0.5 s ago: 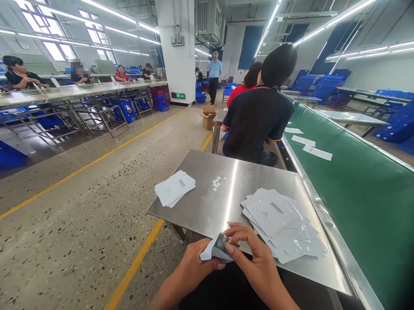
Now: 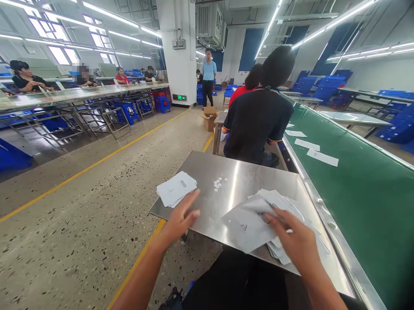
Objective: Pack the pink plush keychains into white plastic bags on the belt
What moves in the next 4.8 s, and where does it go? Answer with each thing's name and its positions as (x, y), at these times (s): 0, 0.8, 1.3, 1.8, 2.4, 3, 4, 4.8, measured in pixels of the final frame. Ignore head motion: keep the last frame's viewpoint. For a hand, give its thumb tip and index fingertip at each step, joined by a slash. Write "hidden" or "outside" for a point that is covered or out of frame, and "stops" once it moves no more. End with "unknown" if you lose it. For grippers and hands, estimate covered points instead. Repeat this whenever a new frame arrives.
white plastic bag: (249, 224) (266, 207) (266, 207) (266, 207) (266, 207) hidden hidden hidden
white plastic bag: (177, 188) (198, 239) (189, 246) (203, 244) (223, 241) (265, 212) stops
white plastic bag: hidden (177, 188) (177, 188) (177, 188) (177, 188) (177, 186) (187, 210) (181, 233)
left hand: (199, 214)/(199, 195) (197, 245)/(205, 225) (186, 231)/(191, 231) unknown
right hand: (268, 219)/(266, 211) (218, 234)/(213, 230) (211, 207)/(213, 193) (228, 240)/(220, 237) (237, 239)/(229, 235) (283, 203)/(287, 197) (205, 220)/(202, 216) (215, 218)/(218, 202)

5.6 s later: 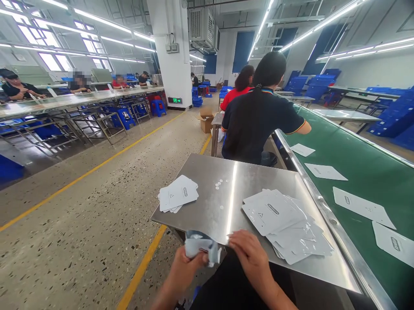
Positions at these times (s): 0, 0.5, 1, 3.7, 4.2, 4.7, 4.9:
white plastic bag: (202, 246) (259, 275) (278, 224) (264, 212) stops
bunch of white plastic bags: hidden hidden hidden (363, 206) (353, 209) (383, 219) (325, 217)
left hand: (210, 252)/(209, 255) (271, 289)/(266, 284) (263, 226)/(255, 204) unknown
right hand: (236, 244)/(230, 242) (288, 285)/(280, 281) (306, 217)/(300, 210) (361, 204)/(352, 194) (345, 202)/(339, 196) (391, 209)/(384, 206) (342, 211)/(337, 206)

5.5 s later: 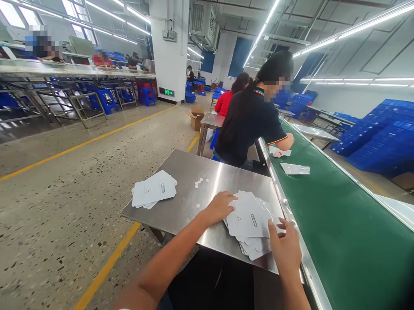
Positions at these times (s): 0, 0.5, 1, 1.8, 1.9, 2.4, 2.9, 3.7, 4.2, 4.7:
white plastic bag: (154, 189) (154, 186) (150, 189) (228, 270) (231, 275) (246, 272) (250, 277) (298, 257) (301, 249) (312, 294)
pink plush keychain: (277, 154) (277, 154) (277, 154) (277, 154) (277, 154) (277, 154) (277, 154) (277, 154) (349, 186) outside
left hand: (234, 208)/(240, 200) (164, 198)/(165, 187) (145, 209)/(150, 194) (230, 266)/(234, 257) (235, 274)/(238, 262) (247, 284)/(244, 279) (252, 287)/(249, 283) (308, 271)/(301, 270) (316, 263)/(305, 261) outside/(316, 300)
right hand: (270, 220)/(277, 218) (202, 226)/(202, 211) (190, 239)/(194, 219) (247, 260)/(239, 255) (249, 262)/(240, 257) (271, 265)/(268, 262) (264, 277)/(256, 269) (316, 191)/(310, 195) (314, 193)/(314, 198) (378, 309)/outside

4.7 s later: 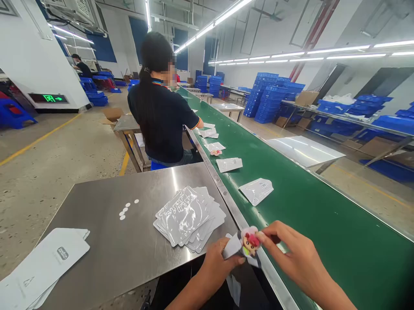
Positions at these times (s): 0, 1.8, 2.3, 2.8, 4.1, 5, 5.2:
bunch of white plastic bags: (186, 214) (193, 210) (194, 206) stops
white plastic bag: (239, 248) (290, 220) (290, 220) (290, 220) hidden hidden hidden
pink plush keychain: (216, 153) (216, 153) (230, 172) hidden (248, 181) (254, 211) hidden
white plastic bag: (215, 147) (215, 147) (215, 147) (230, 162) (243, 197) (257, 208) (257, 204)
left hand: (246, 262)/(243, 250) (187, 200)/(181, 188) (193, 201)/(192, 190) (209, 191)/(208, 177) (240, 215)/(236, 214) (252, 230)/(250, 222) (251, 221)/(250, 221)
right hand: (261, 238)/(261, 242) (213, 218)/(217, 201) (232, 179)/(230, 177) (222, 163)/(223, 167) (251, 182)/(249, 184) (250, 214)/(250, 216) (251, 226)/(249, 231)

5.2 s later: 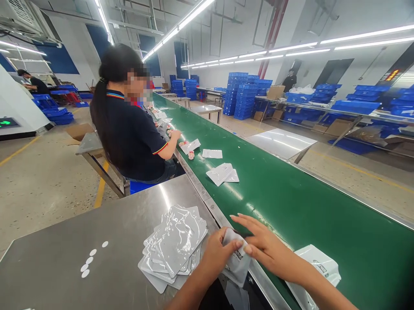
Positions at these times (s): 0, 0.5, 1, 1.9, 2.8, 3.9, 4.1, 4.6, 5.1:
white plastic bag: (235, 257) (258, 219) (259, 226) (259, 226) hidden hidden hidden hidden hidden
white plastic bag: (220, 174) (220, 174) (226, 185) (238, 197) (200, 212) (263, 234) (265, 227) stops
pink plush keychain: (191, 155) (191, 155) (191, 155) (191, 155) (207, 177) hidden hidden hidden hidden
white plastic bag: (212, 153) (212, 153) (212, 153) (212, 153) (212, 153) (212, 153) (212, 153) (212, 153) (258, 242)
left hand: (242, 242)/(241, 240) (221, 226)/(224, 215) (218, 231)/(222, 223) (217, 225)/(216, 213) (219, 222)/(219, 222) (236, 241)/(230, 218) (237, 242)/(235, 222) (231, 234)/(231, 221) (232, 241)/(235, 231)
right hand: (242, 251)/(241, 255) (269, 213)/(269, 216) (235, 175)/(235, 175) (236, 192)/(241, 189) (206, 172)/(211, 175) (269, 217)/(280, 225) (263, 202)/(261, 199) (253, 195)/(254, 193) (260, 227)/(264, 223)

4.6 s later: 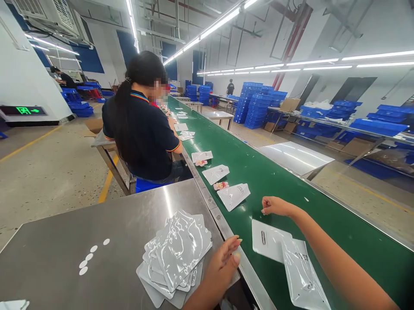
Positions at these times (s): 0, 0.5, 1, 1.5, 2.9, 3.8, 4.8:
white plastic bag: (268, 240) (276, 264) (238, 263) (231, 260) (284, 264) (284, 264) hidden
pink plush keychain: (221, 185) (221, 185) (221, 185) (232, 209) hidden hidden hidden
white plastic bag: hidden hidden hidden (181, 241) (186, 241) (217, 260) (253, 270)
pink plush keychain: (201, 163) (201, 163) (201, 163) (201, 163) (201, 163) (231, 211) hidden
left hand: (239, 253)/(239, 237) (240, 261)/(243, 249) (231, 249)/(235, 238) (238, 259)/(237, 254) (187, 230)/(184, 227) (224, 266)/(223, 262) (244, 295)/(239, 254)
right hand: (263, 210)/(263, 208) (269, 247)/(273, 243) (239, 238)/(243, 240) (233, 201)/(241, 206) (301, 248)/(302, 239) (230, 200)/(236, 207) (257, 248)/(260, 261)

